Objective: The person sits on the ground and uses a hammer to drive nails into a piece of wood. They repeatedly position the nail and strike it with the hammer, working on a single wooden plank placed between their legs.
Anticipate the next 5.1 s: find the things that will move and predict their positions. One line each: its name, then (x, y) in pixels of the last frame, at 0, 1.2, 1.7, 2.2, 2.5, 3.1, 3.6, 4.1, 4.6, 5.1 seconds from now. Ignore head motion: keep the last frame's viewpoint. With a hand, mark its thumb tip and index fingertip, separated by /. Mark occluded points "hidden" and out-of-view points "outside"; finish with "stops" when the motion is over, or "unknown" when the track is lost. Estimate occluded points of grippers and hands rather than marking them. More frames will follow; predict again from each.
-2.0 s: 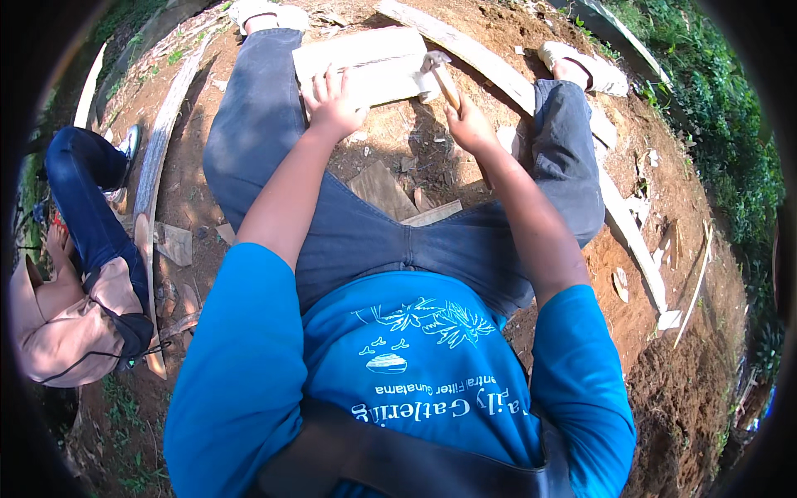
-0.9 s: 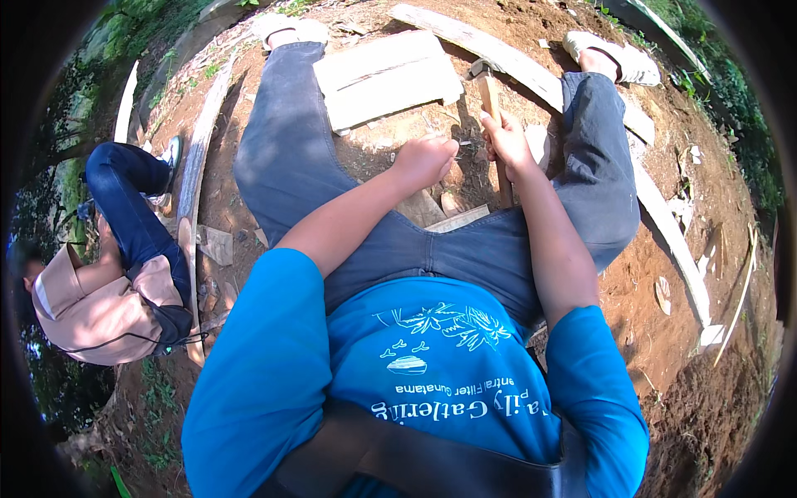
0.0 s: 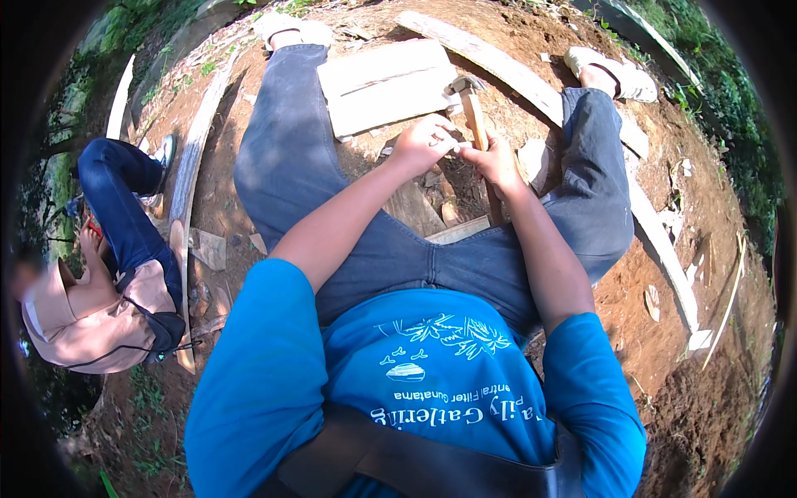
claw hammer with wooden handle: (481, 129) (526, 120) (518, 120) (504, 110) (493, 112) (504, 120) (499, 118) (495, 117) (485, 98) (491, 80)
pale wooden plank panel with cross battens: (387, 87) (401, 108) (388, 86) stops
small metal nail: (450, 144) hidden hidden hidden (461, 114) (429, 82) (424, 80) (424, 81) (436, 87) (435, 88)
left hand: (453, 141)/(451, 132) (365, 135)/(391, 102) (350, 97)/(380, 77) (448, 116)/(453, 88) (458, 120)/(461, 107) (437, 83)/(433, 79) (435, 83)/(430, 78) (432, 83)/(429, 79) (443, 89)/(446, 85) (455, 92)/(451, 89)
right hand: (461, 150)/(464, 133) (510, 112)/(516, 105) (501, 108)/(509, 105) (480, 112)/(492, 101) (470, 113)/(480, 102) (485, 106)/(494, 113) (478, 107)/(487, 116) (474, 110)/(480, 117) (479, 114)/(485, 87) (482, 100)/(494, 72)

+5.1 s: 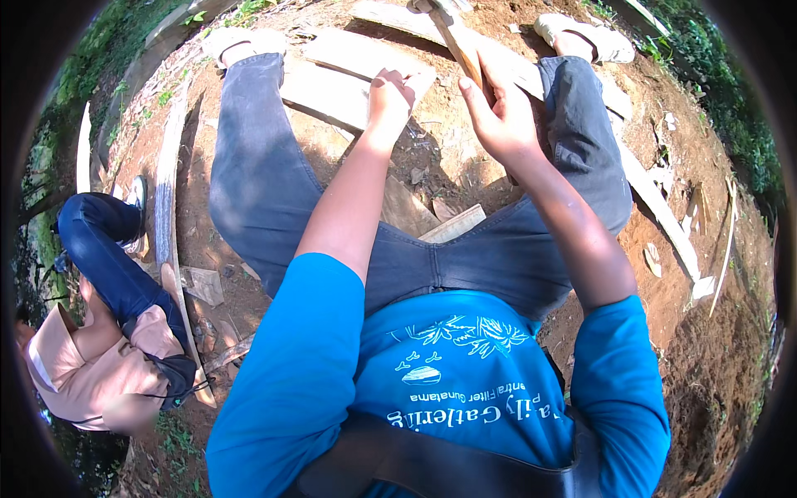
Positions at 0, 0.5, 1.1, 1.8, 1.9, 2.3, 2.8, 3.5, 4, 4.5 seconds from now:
claw hammer with wooden handle: (471, 65) (469, 87) (466, 90) (480, 25) (469, 72) (482, 49) (474, 88) (508, 26) (502, 43) (475, 89)
pale wooden plank panel with cross battens: (351, 82) (351, 82) (352, 81) (363, 82) (373, 77) (370, 77) (377, 73) (365, 77) (364, 75) (375, 71)
left hand: (430, 79)/(425, 76) (426, 79)/(423, 74) (388, 59)/(404, 60) (383, 99)/(360, 67) (391, 96)/(370, 64) (384, 93)/(363, 64) (388, 92)/(368, 63) (379, 92)/(357, 66) (383, 91)/(366, 63) (393, 88)/(377, 59)
right hand: (464, 88)/(473, 56) (462, 112)/(472, 87) (464, 105)/(469, 76) (469, 50)/(478, 17) (474, 87)/(480, 60) (462, 70)/(478, 38) (471, 86)/(482, 58) (469, 48)/(486, 14) (474, 72)/(492, 40) (476, 84)/(491, 59)

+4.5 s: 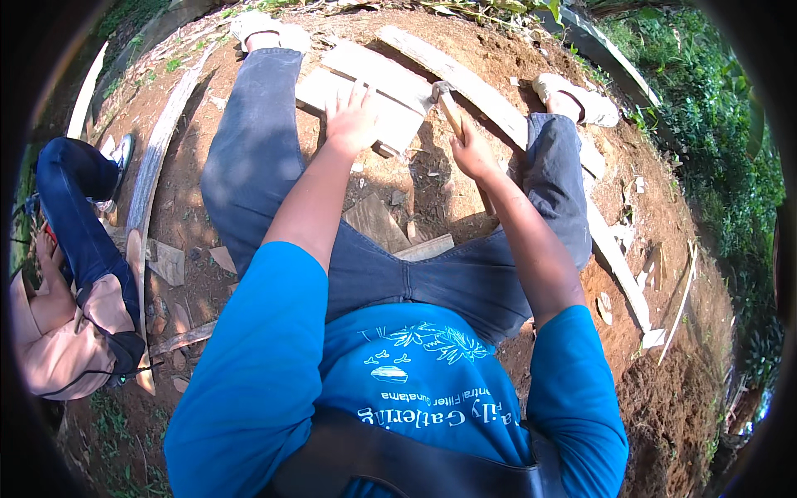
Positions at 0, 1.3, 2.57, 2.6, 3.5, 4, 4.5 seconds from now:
claw hammer with wooden handle: (457, 127) (460, 125) (449, 114) (448, 107) (467, 114) (445, 117) (443, 146)
pale wooden plank panel with cross battens: (369, 96) (371, 93) (356, 100) (354, 97) (351, 111) stops
left hand: (381, 114)/(373, 84) (374, 115)/(367, 86) (366, 116)/(361, 88) (364, 117)/(359, 89) (339, 122)/(306, 87) (346, 127)/(296, 118) (343, 133)/(326, 134)
right hand: (460, 123)/(477, 102) (448, 119)/(457, 100) (443, 123)/(446, 117) (441, 119)/(444, 112) (461, 123)/(466, 100) (440, 125)/(449, 108) (434, 154)/(433, 147)

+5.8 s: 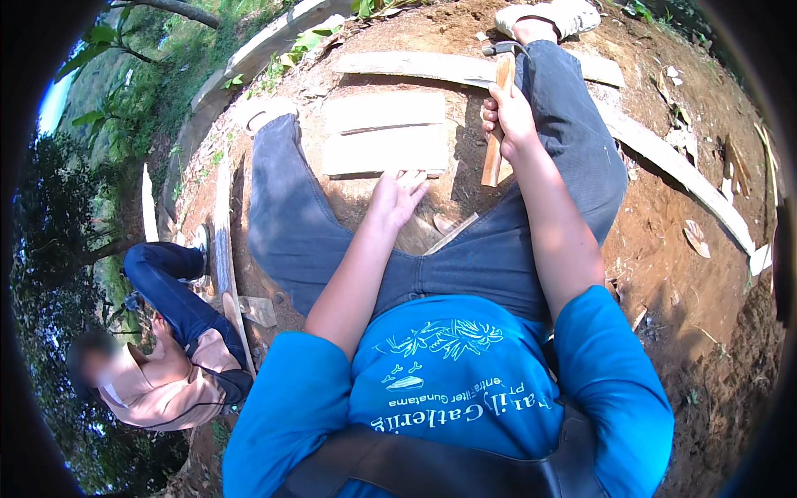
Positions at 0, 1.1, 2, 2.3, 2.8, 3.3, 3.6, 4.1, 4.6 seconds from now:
claw hammer with wooden handle: (501, 102) (485, 114) (483, 115) (493, 111) (487, 113) (480, 116) (483, 113) (492, 111) (460, 121)
pale wooden plank panel with cross battens: (386, 133) (390, 142) (386, 136) (374, 92) (353, 126) (350, 134) (350, 126) (383, 137) (384, 133)
left hand: (393, 156)/(408, 155) (400, 150)/(384, 116) (381, 160)/(386, 137) (349, 106)/(356, 89) (335, 109)/(334, 109) (330, 122)/(330, 113) (333, 115)/(330, 101) (412, 164)/(400, 133) (394, 179)/(368, 138)
right hand: (490, 86)/(493, 87) (474, 106)/(479, 110) (471, 103)/(476, 106) (482, 94)/(487, 96) (475, 97)/(480, 100) (466, 103)/(471, 105) (470, 99)/(474, 100) (483, 93)/(486, 94) (449, 116)/(455, 105)

